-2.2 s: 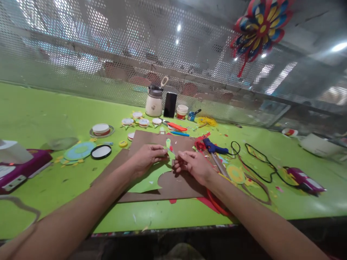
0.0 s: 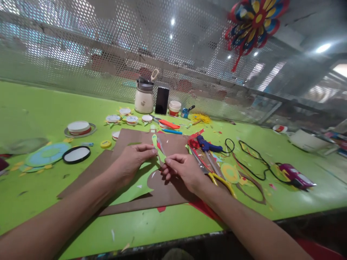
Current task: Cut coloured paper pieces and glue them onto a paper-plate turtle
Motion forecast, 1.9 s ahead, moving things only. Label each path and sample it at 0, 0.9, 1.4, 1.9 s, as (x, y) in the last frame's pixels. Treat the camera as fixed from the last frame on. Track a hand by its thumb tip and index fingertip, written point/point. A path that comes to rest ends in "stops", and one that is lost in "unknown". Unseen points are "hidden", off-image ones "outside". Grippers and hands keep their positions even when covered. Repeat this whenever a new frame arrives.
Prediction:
scissors with red and yellow handles: (210, 178) (209, 179) (221, 174) (239, 199)
left hand: (161, 152)/(158, 153) (155, 148)/(155, 148) stops
right hand: (164, 159)/(164, 165) (222, 202)/(208, 178) (227, 191)/(216, 175) (258, 233)/(231, 191)

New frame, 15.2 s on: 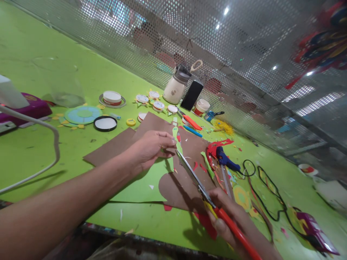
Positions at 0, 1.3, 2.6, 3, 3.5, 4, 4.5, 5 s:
small green paper cutout: (177, 141) (177, 141) (176, 141) (178, 144) (182, 145) (184, 146) (179, 145) (179, 147)
scissors with red and yellow handles: (210, 202) (211, 202) (215, 207) (211, 196) (218, 202) stops
left hand: (180, 144)/(176, 144) (180, 144)/(177, 145) (177, 142)/(175, 143) (180, 145)/(177, 146) (186, 151)/(180, 150) (187, 148)/(182, 150) (183, 151)/(172, 138) (181, 150)/(178, 145)
right hand: (212, 218)/(203, 207) (214, 217)/(203, 207) (213, 224)/(209, 213) (217, 207)/(213, 189) (186, 153)/(183, 156) (186, 154)/(187, 160) (180, 155)/(179, 162) (180, 157)/(180, 162)

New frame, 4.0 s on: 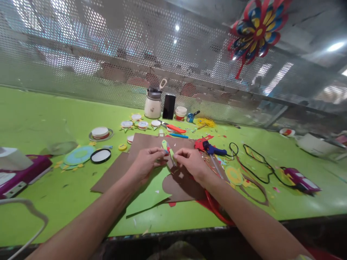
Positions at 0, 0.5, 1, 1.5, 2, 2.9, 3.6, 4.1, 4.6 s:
small green paper cutout: (169, 151) (166, 152) (167, 154) (166, 153) (166, 152) (164, 156) (167, 157) (169, 156) (170, 156)
blue hot glue gun: (212, 149) (212, 149) (212, 149) (212, 149) (212, 149) (211, 145) (220, 141) (192, 155) (194, 154)
left hand: (170, 152)/(169, 154) (169, 155)/(159, 148) (168, 155)/(165, 152) (172, 158)/(166, 152) (167, 156)/(164, 148) (166, 160)/(164, 152) (169, 161)/(166, 153) stops
right hand: (173, 156)/(175, 161) (168, 159)/(170, 165) (170, 161)/(172, 165) (169, 160)/(172, 165) (183, 159)/(186, 164) (214, 149)/(213, 143) (223, 148)/(217, 151) (194, 162)/(191, 166) (195, 160)/(192, 165)

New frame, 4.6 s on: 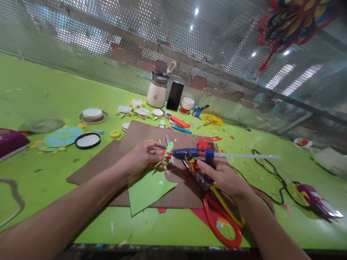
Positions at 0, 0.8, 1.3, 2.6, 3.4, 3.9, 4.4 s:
blue hot glue gun: (196, 155) (199, 153) (196, 154) (198, 155) (199, 155) (201, 153) (204, 145)
left hand: (166, 160)/(165, 149) (169, 159)/(167, 152) (169, 160)/(170, 151) (170, 161)/(170, 152) (170, 162)/(171, 153) (170, 162)/(168, 151) (169, 163)/(168, 150)
right hand: (197, 163)/(191, 167) (201, 161)/(194, 165) (198, 162)/(194, 169) (199, 162)/(200, 175) (199, 162)/(200, 176) (202, 160)/(202, 173) (203, 151)/(201, 144)

